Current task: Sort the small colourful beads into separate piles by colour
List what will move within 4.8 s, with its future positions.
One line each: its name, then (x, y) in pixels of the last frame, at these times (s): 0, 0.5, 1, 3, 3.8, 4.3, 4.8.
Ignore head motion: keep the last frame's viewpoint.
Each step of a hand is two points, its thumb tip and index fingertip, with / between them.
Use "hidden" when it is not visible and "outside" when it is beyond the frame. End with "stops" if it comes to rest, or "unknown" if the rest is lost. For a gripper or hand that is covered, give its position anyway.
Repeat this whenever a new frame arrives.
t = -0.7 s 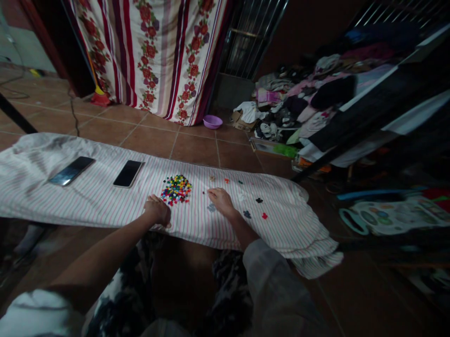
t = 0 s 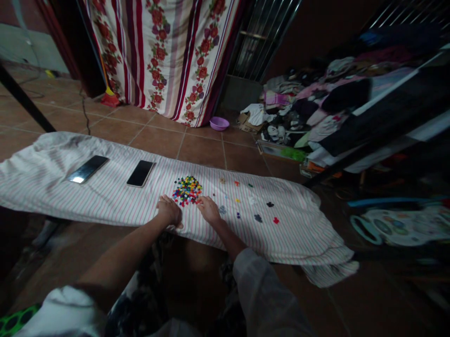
orange bead: hidden (197, 202) (198, 201) (208, 195) (242, 182) (237, 183) (237, 182)
right hand: (198, 205)/(196, 202) (200, 204)/(198, 202) (200, 204)/(197, 203) (209, 197)/(206, 197) (243, 185)/(239, 183) stops

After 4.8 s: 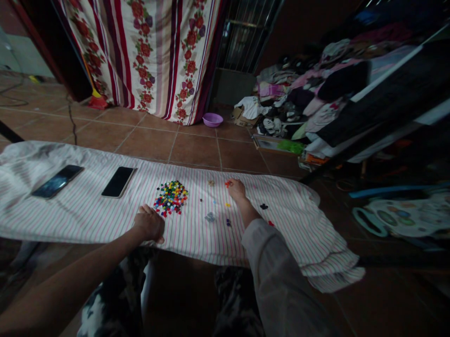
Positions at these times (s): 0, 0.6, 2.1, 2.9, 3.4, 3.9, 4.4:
tan bead: hidden hidden (185, 201) (210, 184) (212, 182) (211, 183) hidden

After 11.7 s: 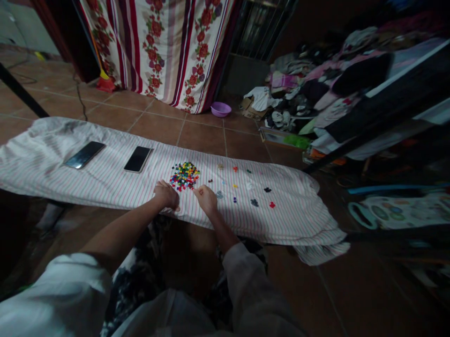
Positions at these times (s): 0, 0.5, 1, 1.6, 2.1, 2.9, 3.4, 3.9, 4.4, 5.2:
dark brown bead: hidden hidden hidden (191, 186) (193, 183) (210, 177) (209, 179) (208, 179) (212, 180) (212, 180)
right hand: (195, 190)/(197, 193) (192, 189)/(191, 186) (192, 189)/(190, 185) (191, 188)/(191, 185) (194, 186)/(192, 183) (214, 181)/(208, 178) (211, 183)/(206, 178) (212, 181)/(206, 180) (211, 181)/(206, 178) (195, 190)/(193, 188)

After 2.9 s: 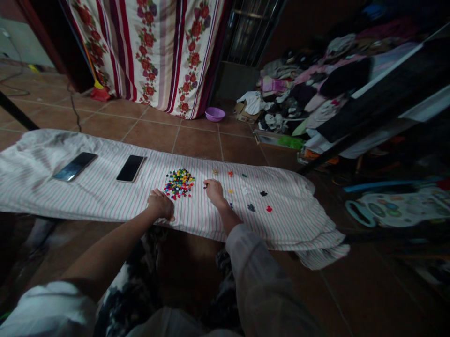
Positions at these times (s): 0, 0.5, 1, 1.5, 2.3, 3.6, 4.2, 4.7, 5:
right hand: (209, 187)/(203, 184) (207, 190)/(201, 185) (207, 188)/(201, 186) (206, 187)/(202, 184) (190, 198)/(188, 196) stops

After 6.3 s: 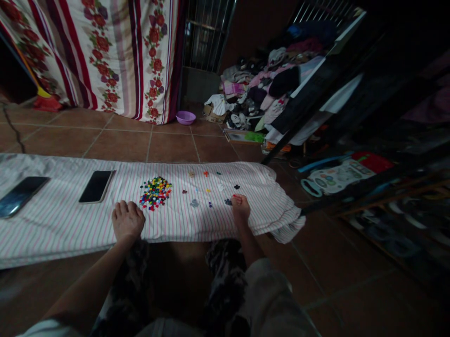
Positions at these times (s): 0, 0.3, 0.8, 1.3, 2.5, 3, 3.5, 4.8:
red bead: (233, 198) (245, 200) (244, 200) (244, 199) hidden (241, 198) stops
right hand: (234, 198)/(234, 197) (246, 201)/(245, 201) (243, 201)/(245, 198) (242, 199)/(240, 197) (227, 194)/(222, 192) unknown

